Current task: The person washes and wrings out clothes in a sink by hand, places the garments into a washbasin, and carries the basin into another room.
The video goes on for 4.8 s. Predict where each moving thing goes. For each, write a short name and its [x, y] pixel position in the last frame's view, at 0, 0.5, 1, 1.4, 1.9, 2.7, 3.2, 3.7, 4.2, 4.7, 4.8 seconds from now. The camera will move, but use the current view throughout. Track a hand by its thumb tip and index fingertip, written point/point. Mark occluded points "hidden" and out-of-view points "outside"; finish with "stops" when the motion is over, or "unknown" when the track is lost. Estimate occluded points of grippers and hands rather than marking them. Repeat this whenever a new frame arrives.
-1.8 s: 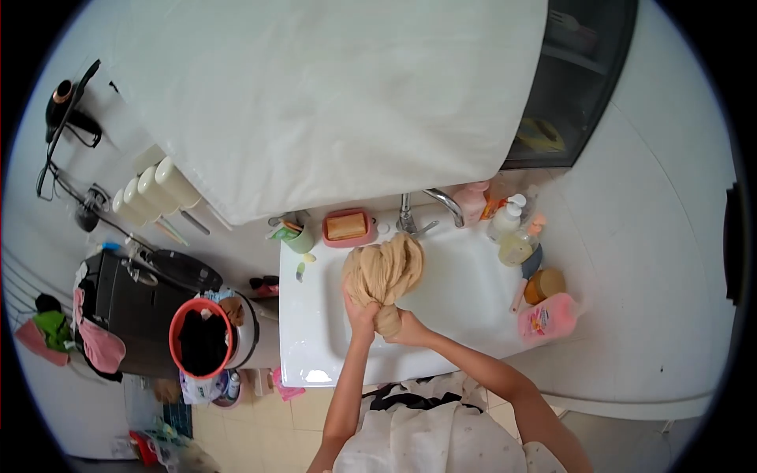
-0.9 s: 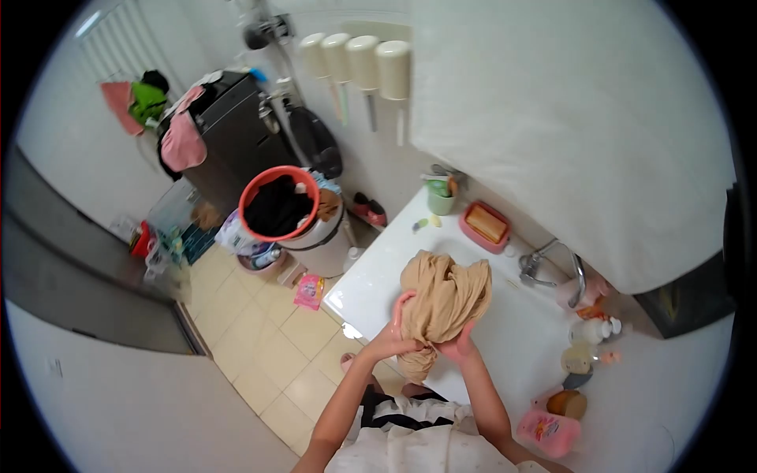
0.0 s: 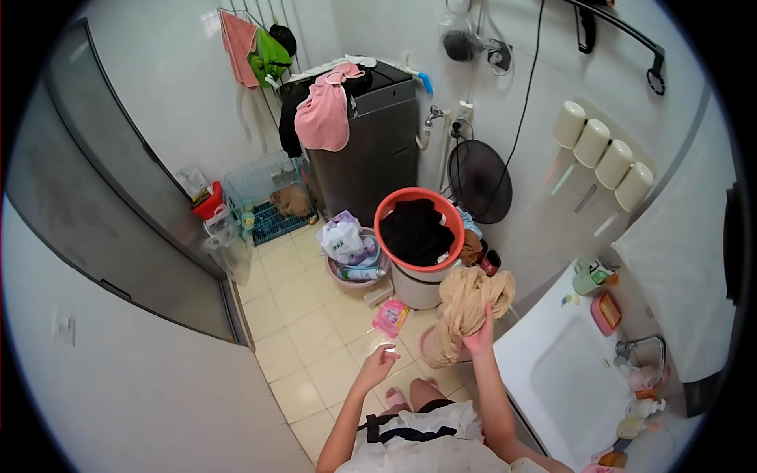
beige garment: [472, 303] [472, 252] [420, 219] [425, 226] [373, 224] [190, 239] [150, 246] [151, 246] [152, 233] [157, 225] [156, 228]
red plastic basin with dark clothes: [419, 229] [419, 229] [418, 230] [420, 244] [376, 248] [196, 258] [155, 258] [157, 262] [158, 251] [162, 241] [162, 243]
frosted glass sliding door: [106, 231] [106, 231] [106, 231] [106, 231] [106, 231] [106, 231] [106, 231] [77, 242] [85, 236] [91, 211] [90, 205]
left hand: [393, 358]/[394, 347] [370, 329]/[373, 325] [378, 234]/[370, 227] [382, 231]/[377, 230] [324, 245]/[322, 248] [150, 280]/[145, 292] [125, 284]/[126, 302] [124, 286]/[127, 302] [126, 270]/[127, 279] [132, 258]/[130, 264] [131, 258]/[131, 263]
right hand: [489, 304]/[472, 294] [480, 245]/[472, 241] [429, 231]/[435, 231] [453, 224]/[464, 223] [408, 203]/[414, 209] [208, 209]/[213, 213] [159, 215]/[163, 217] [161, 219]/[163, 221] [166, 207]/[167, 209] [173, 200]/[174, 202] [173, 204]/[175, 204]

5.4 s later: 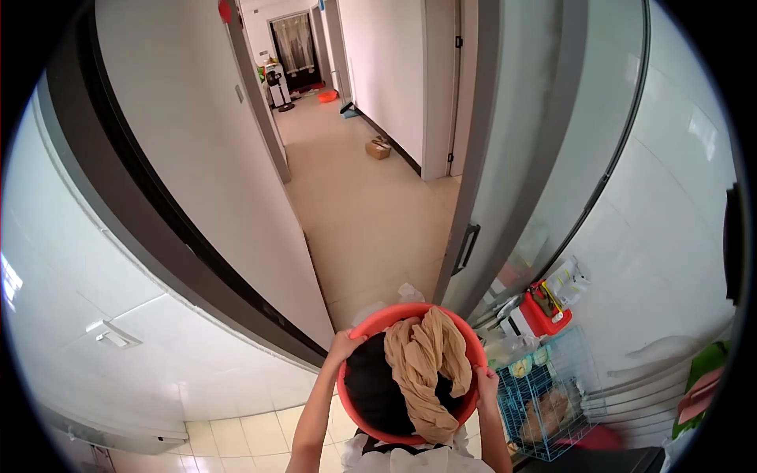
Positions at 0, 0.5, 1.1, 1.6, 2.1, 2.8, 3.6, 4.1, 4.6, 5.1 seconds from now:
beige garment: [426, 364] [410, 318] [358, 239] [374, 201] [397, 177] [376, 138] [363, 106] [363, 91] [363, 84] [344, 78]
red plastic basin with dark clothes: [412, 374] [397, 325] [348, 246] [367, 204] [391, 181] [371, 142] [361, 108] [360, 93] [359, 86] [340, 80]
left hand: [365, 335]/[365, 335] [349, 300]/[350, 294] [307, 233]/[307, 231] [330, 189]/[331, 188] [359, 167]/[358, 168] [343, 137]/[341, 138] [339, 108]/[337, 111] [338, 93]/[339, 96] [341, 85]/[342, 87] [325, 80]/[325, 81]
right hand: [477, 366]/[474, 368] [456, 322]/[454, 318] [399, 235]/[400, 235] [413, 204]/[414, 205] [431, 181]/[432, 181] [403, 136]/[403, 137] [381, 99]/[382, 101] [378, 86]/[380, 89] [376, 81]/[378, 83] [355, 76]/[357, 77]

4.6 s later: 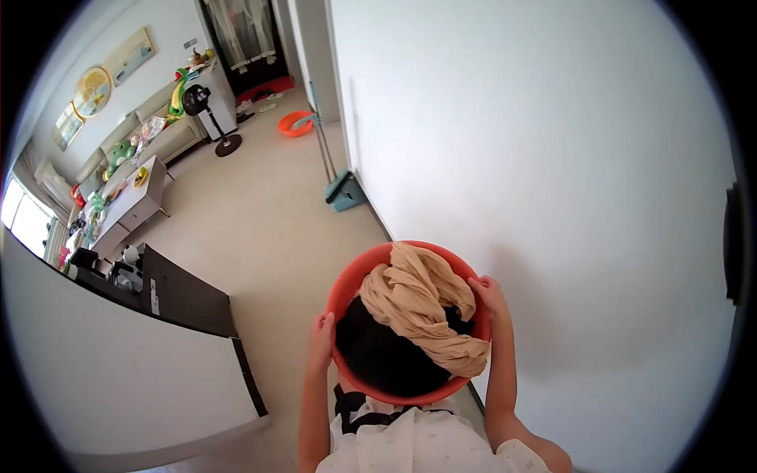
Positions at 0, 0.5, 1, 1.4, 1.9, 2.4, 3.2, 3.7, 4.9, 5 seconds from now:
beige garment: [421, 304] [333, 197] [269, 137] [245, 115] [242, 92] [250, 71] [277, 48] [308, 36] [365, 29] [370, 27]
red plastic basin with dark clothes: [408, 323] [322, 212] [261, 147] [239, 122] [237, 97] [245, 74] [272, 50] [303, 38] [360, 30] [365, 27]
left hand: [333, 311]/[339, 316] [265, 206]/[269, 213] [220, 148]/[224, 154] [208, 127]/[211, 131] [214, 99]/[215, 102] [228, 77]/[229, 79] [261, 50]/[261, 51] [296, 35]/[295, 36] [357, 24]/[356, 25] [363, 22]/[361, 23]
right hand: [469, 277]/[474, 286] [375, 179]/[379, 186] [302, 123]/[304, 127] [272, 102]/[274, 105] [264, 83]/[265, 85] [267, 63]/[267, 65] [290, 45]/[291, 47] [318, 35]/[319, 37] [374, 32]/[376, 34] [378, 31]/[381, 33]

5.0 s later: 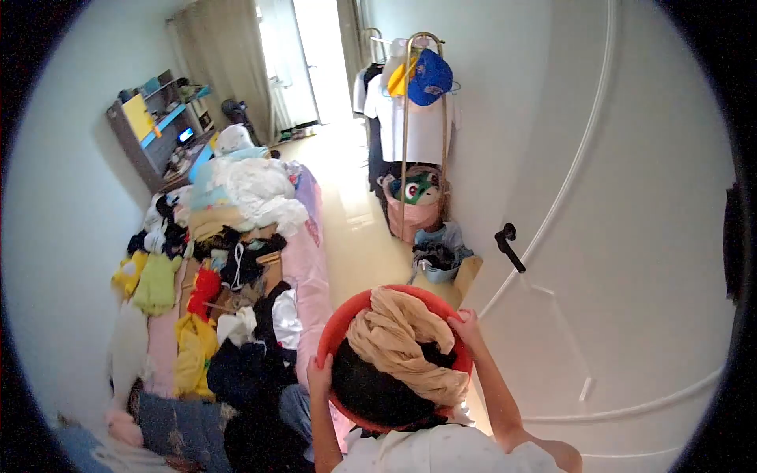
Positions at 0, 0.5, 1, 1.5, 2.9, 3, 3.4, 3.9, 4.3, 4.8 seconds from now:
beige garment: [402, 342] [409, 257] [446, 237] [470, 244] [455, 298] [454, 298] [445, 307] [448, 310] [468, 269] [473, 195]
red plastic basin with dark clothes: [394, 358] [395, 274] [433, 246] [456, 245] [452, 287] [452, 286] [445, 296] [446, 297] [458, 258] [464, 192]
white door with black handle: [597, 248] [597, 248] [597, 248] [603, 254] [541, 347] [549, 329] [603, 192] stops
left hand: [330, 355]/[325, 360] [336, 256]/[341, 265] [394, 215]/[393, 224] [432, 204]/[430, 212] [486, 255]/[482, 261] [489, 262]/[484, 267] [486, 281]/[481, 286] [484, 270]/[480, 277] [482, 221]/[483, 231] [488, 174]/[486, 180]
right hand: [448, 318]/[459, 310] [441, 250]/[450, 254] [475, 250]/[483, 253] [496, 268]/[500, 273] [428, 330]/[429, 335] [430, 325]/[428, 331] [427, 333]/[417, 349] [431, 347]/[428, 369] [462, 319]/[465, 342] [482, 220]/[486, 232]

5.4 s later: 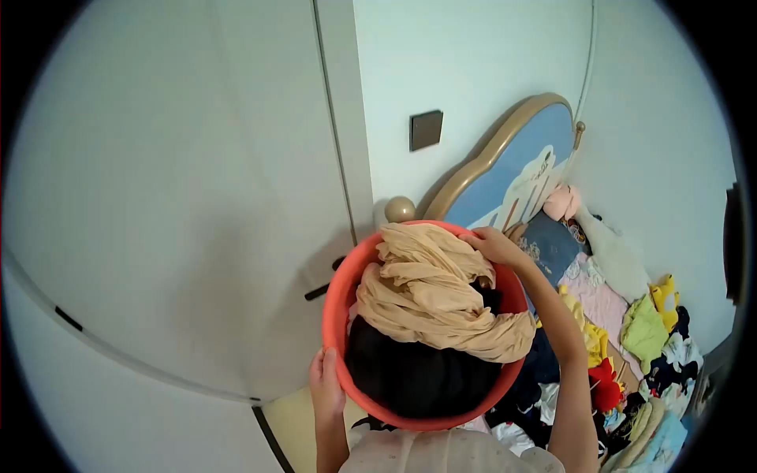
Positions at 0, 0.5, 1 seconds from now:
beige garment: [435, 291] [429, 431] [445, 436]
red plastic basin with dark clothes: [426, 325] [411, 458] [424, 459]
left hand: [329, 349]/[337, 343] [306, 457]/[317, 457] [323, 445]/[334, 446]
right hand: [462, 237]/[468, 242] [469, 375]/[478, 380] [496, 390]/[499, 396]

